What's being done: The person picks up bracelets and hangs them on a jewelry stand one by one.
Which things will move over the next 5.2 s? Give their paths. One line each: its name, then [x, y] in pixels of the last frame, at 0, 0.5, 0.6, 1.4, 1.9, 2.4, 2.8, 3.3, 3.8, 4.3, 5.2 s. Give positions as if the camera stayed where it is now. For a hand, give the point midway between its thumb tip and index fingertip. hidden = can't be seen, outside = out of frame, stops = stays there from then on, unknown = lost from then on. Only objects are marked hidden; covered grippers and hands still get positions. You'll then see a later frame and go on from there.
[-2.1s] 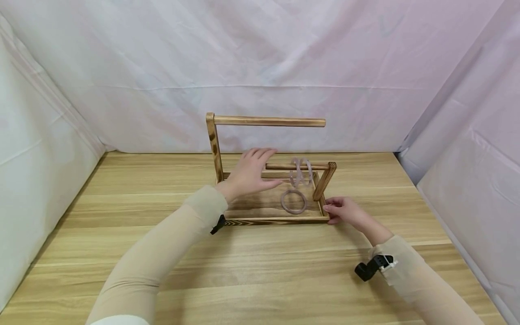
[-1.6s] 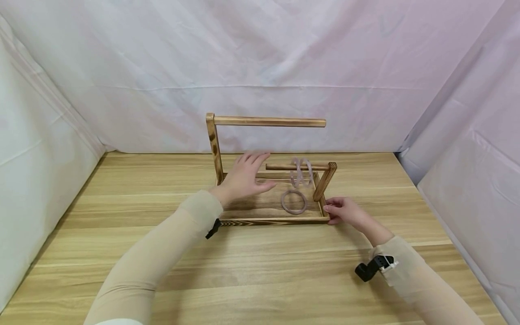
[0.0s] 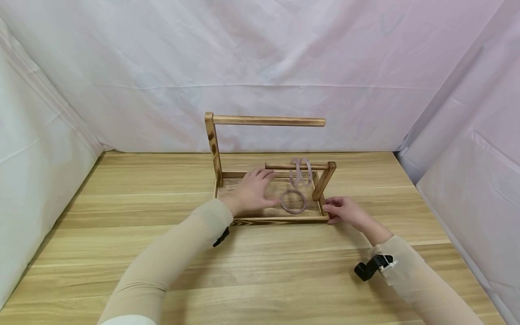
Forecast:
translucent pale purple bangle bracelet: [293, 201] [293, 201] [293, 201] [293, 201] [293, 201] [293, 201] [294, 201] [289, 200] [284, 197] [278, 193] [270, 184]
left hand: [280, 188] [287, 193] [289, 194] [297, 200] [302, 201] [307, 202] [304, 205] [299, 204] [294, 199] [286, 193] [278, 187]

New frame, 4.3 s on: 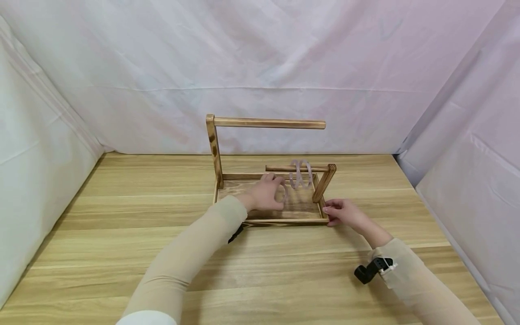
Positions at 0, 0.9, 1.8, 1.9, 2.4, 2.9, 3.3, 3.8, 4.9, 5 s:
translucent pale purple bangle bracelet: [278, 195] [270, 186] [267, 186] [267, 186] [263, 184] [261, 182] [259, 179] [258, 178] [255, 174] [255, 175]
left hand: [286, 195] [278, 189] [271, 180] [271, 181] [269, 181] [266, 181] [266, 178] [265, 177] [261, 173] [261, 174]

